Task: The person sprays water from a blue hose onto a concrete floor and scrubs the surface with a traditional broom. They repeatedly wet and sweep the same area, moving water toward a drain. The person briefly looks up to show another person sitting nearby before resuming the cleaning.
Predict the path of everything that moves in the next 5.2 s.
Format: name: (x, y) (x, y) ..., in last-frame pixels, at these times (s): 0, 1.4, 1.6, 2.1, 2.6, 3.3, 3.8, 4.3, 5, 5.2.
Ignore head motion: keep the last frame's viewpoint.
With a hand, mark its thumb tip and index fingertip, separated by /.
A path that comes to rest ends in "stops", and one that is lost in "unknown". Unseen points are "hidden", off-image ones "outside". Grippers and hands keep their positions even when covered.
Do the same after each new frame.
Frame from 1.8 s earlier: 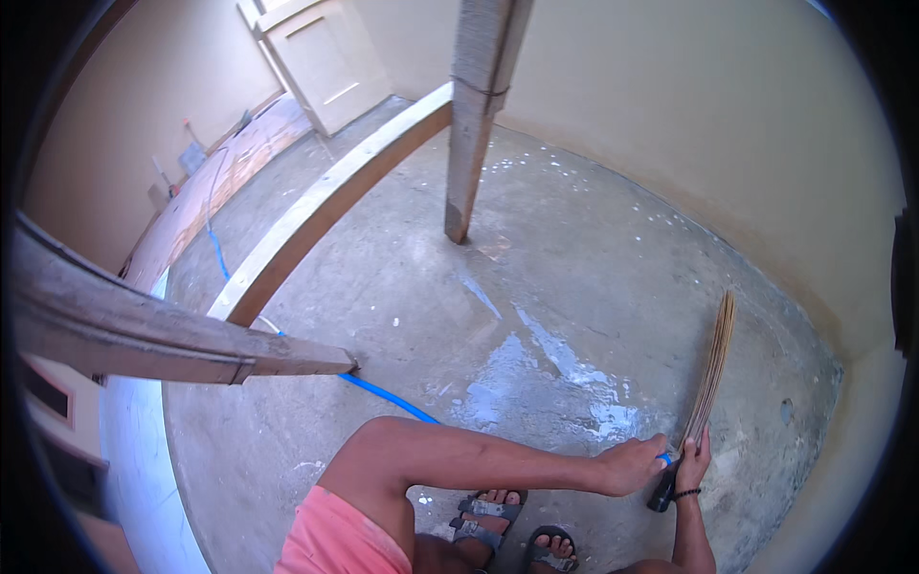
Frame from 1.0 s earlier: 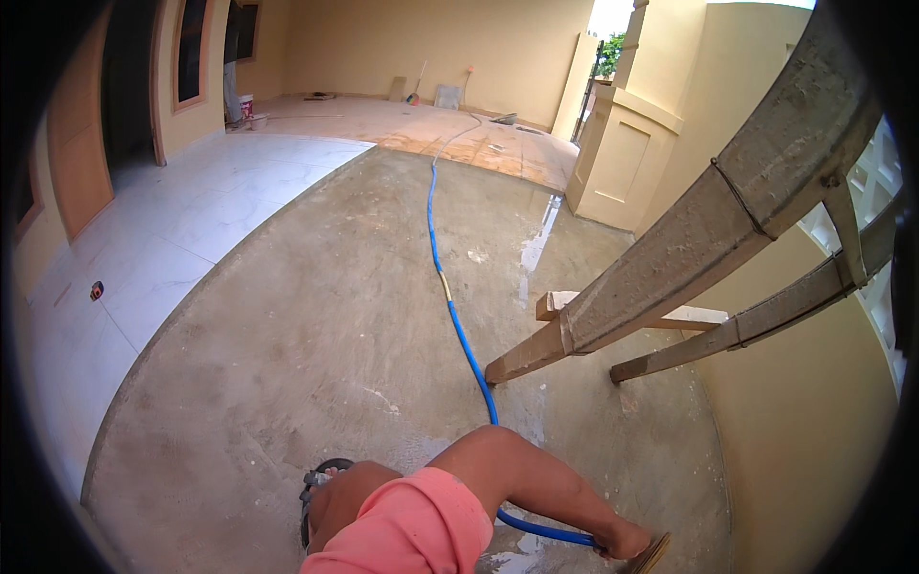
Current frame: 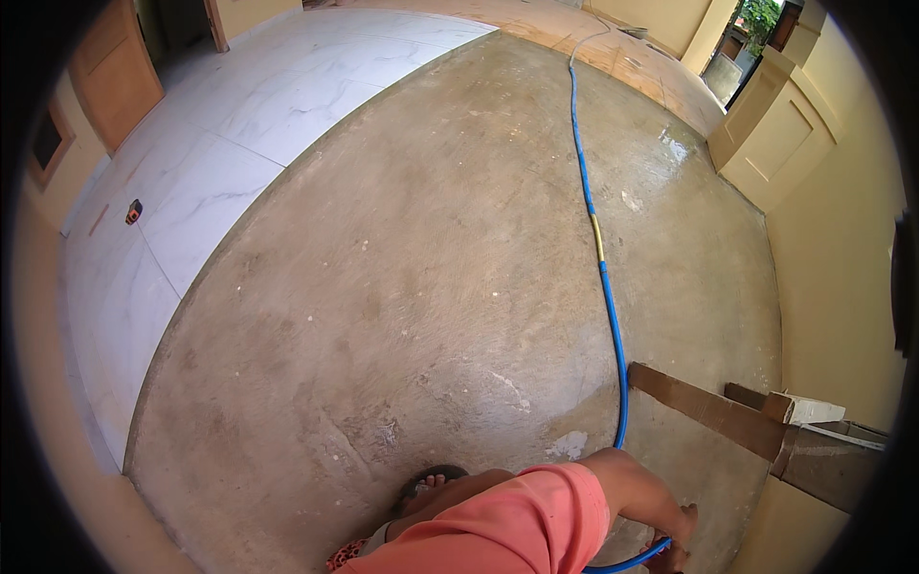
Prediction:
blue water hose: (623, 387) (620, 364) (620, 354) (580, 396) (601, 400) (604, 433) (598, 432) (595, 433) (585, 429) (585, 426)
left hand: (690, 551)/(683, 546) (628, 559)/(618, 561) (619, 561)/(609, 562) (597, 571)/(597, 563) (588, 573)/(593, 570) outside outside outside outside outside
right hand: (682, 540)/(668, 533) (692, 521)/(687, 517) (680, 530)/(661, 524) (671, 548)/(666, 544) outside/(654, 573) outside outside outside outside outside

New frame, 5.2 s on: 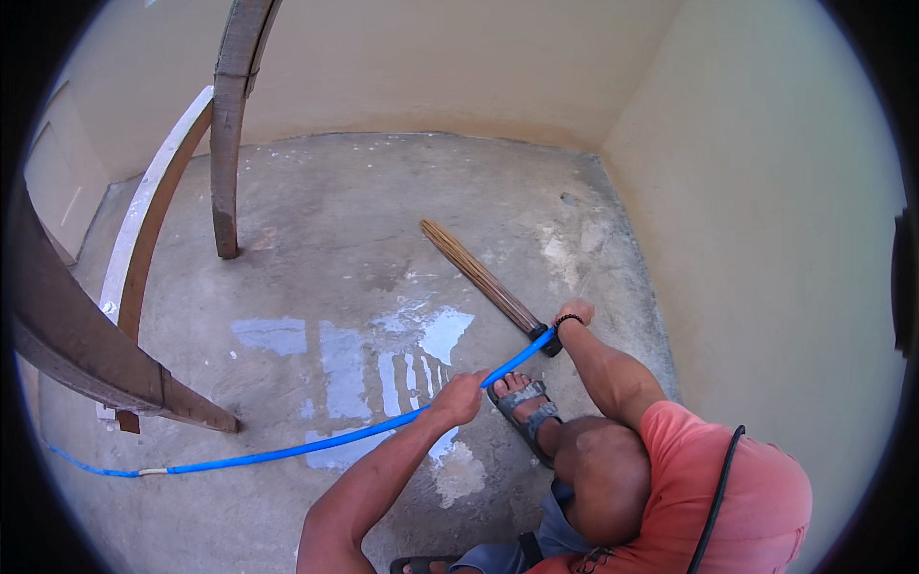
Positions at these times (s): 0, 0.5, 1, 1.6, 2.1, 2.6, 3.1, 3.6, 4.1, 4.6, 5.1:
blue water hose: (302, 449) (306, 447) (298, 458) (280, 484) (259, 474) (253, 471) (275, 429) (291, 375) (313, 357) (313, 380) (244, 460)
stick broom with black handle: (491, 287) (491, 287) (491, 287) (489, 292) (452, 274) (452, 302) (396, 269) (451, 198) (516, 192) (567, 211) (504, 231)
left hand: (480, 392)/(489, 374) (484, 387)/(493, 370) (484, 397)/(484, 388) (458, 417)/(456, 408) (412, 361)/(404, 355) (387, 363)/(378, 354) (392, 327)/(380, 309) (374, 313)/(364, 295) (405, 325)/(399, 312) (425, 338)/(420, 322) (441, 372)/(432, 362)
right hand: (577, 303)/(576, 306) (584, 295)/(584, 298) (556, 287)/(554, 283) (519, 314)/(515, 282) (481, 305)/(482, 294) (481, 324)/(488, 307) (409, 299)/(412, 272) (438, 226)/(454, 216) (498, 208)/(509, 207) (552, 232)/(557, 228) (518, 262)/(512, 256)

